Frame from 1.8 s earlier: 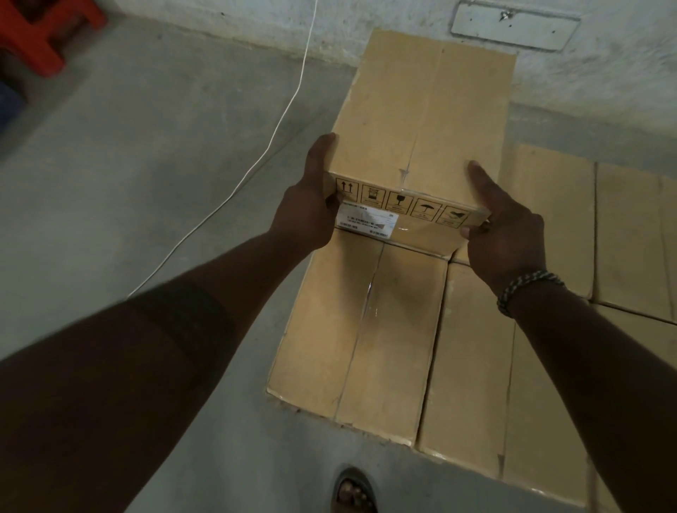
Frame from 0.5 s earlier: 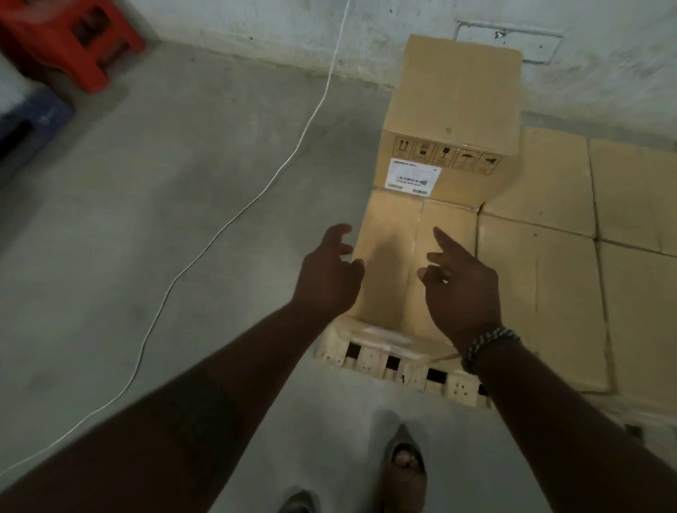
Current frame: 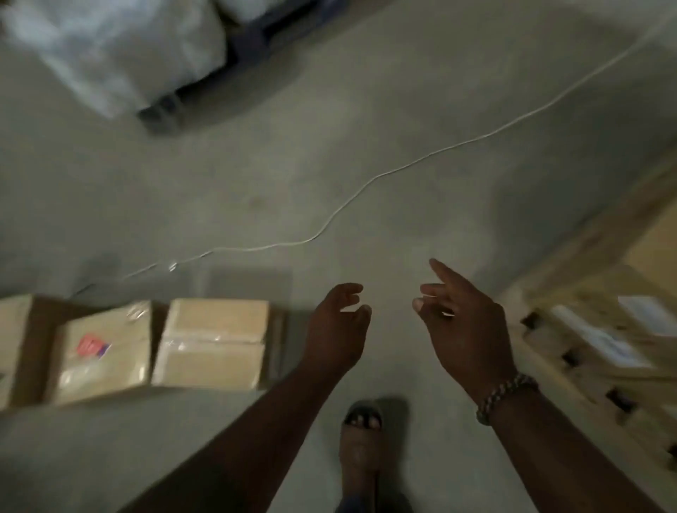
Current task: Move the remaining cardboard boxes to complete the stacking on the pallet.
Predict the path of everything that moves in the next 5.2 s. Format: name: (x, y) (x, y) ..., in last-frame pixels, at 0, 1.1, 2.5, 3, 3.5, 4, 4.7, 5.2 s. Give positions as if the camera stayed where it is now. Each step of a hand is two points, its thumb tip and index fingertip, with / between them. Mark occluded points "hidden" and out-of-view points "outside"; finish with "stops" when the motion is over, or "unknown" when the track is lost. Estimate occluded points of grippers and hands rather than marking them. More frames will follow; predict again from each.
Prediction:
cardboard box with barcode shipping labels: (217, 344) (184, 346) (355, 194) outside outside outside outside outside
left hand: (367, 309)/(363, 289) (234, 373)/(231, 401) (333, 194)/(325, 156) outside outside outside outside outside
right hand: (415, 304)/(428, 262) (235, 330)/(243, 297) (429, 235)/(451, 160) outside outside outside outside outside

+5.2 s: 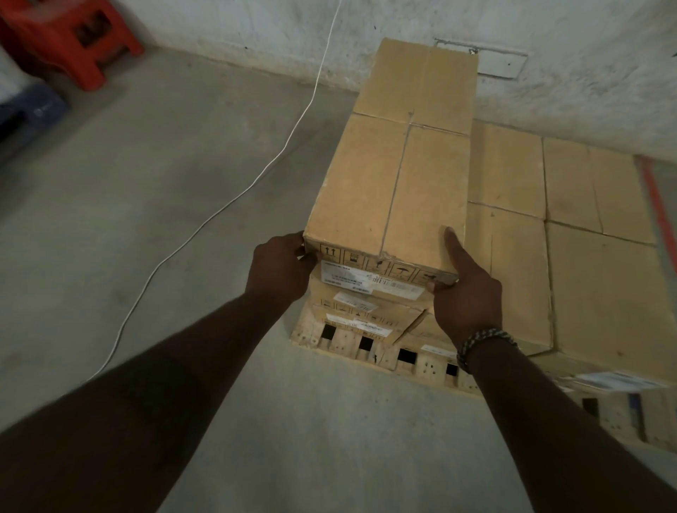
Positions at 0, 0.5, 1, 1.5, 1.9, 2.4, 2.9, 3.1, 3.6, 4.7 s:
cardboard box with barcode shipping labels: (391, 203) (392, 202) hidden hidden hidden hidden hidden hidden hidden (377, 208)
left hand: (316, 249)/(314, 245) (309, 259)/(301, 244) (90, 392)/(87, 382) outside outside outside outside outside outside unknown
right hand: (432, 284)/(456, 228) (431, 304)/(477, 254) (149, 388)/(158, 359) outside outside outside outside outside outside unknown

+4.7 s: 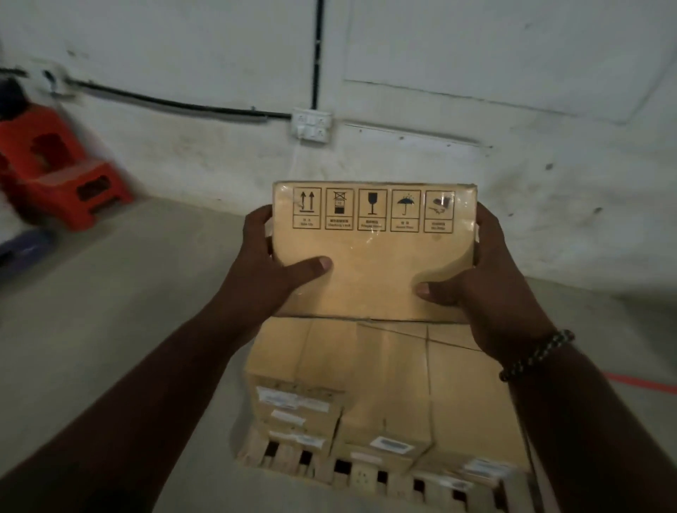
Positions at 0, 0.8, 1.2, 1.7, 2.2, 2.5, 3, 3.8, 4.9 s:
cardboard box with red sticker: (373, 252) (420, 283) (406, 278) stops
left hand: (332, 265)/(292, 209) (388, 295)/(381, 262) (372, 294)/(372, 276) (368, 290)/(371, 270) (366, 291)/(369, 274) (366, 291)/(368, 276) (366, 295)/(368, 279) outside unknown
right hand: (425, 297)/(458, 207) (439, 316)/(464, 274) (435, 311)/(446, 287) (433, 312)/(438, 284) (434, 314)/(436, 287) (435, 316)/(436, 289) (430, 319)/(444, 295) outside/(114, 486) unknown

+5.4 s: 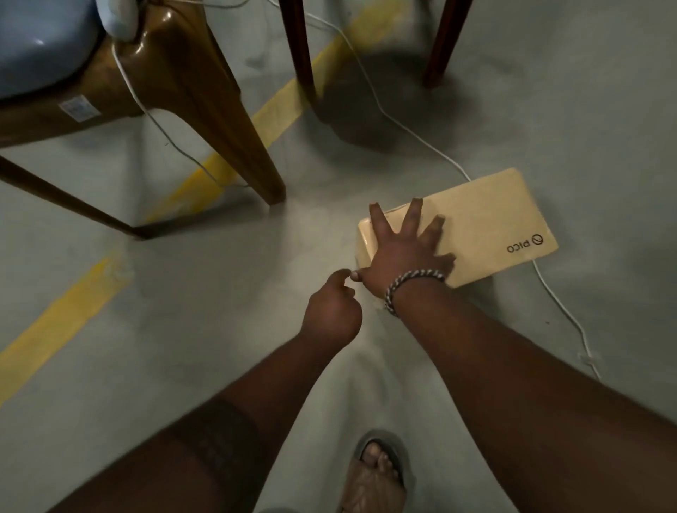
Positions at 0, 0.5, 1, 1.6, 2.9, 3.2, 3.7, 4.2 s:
cardboard box with PICO logo: (457, 233) (486, 241) (488, 268) outside hidden hidden hidden hidden
left hand: (339, 300)/(347, 273) (384, 268)/(371, 269) (463, 231)/(459, 232) outside unknown
right hand: (350, 276)/(376, 199) (415, 249)/(431, 190) (585, 280)/(635, 224) outside unknown

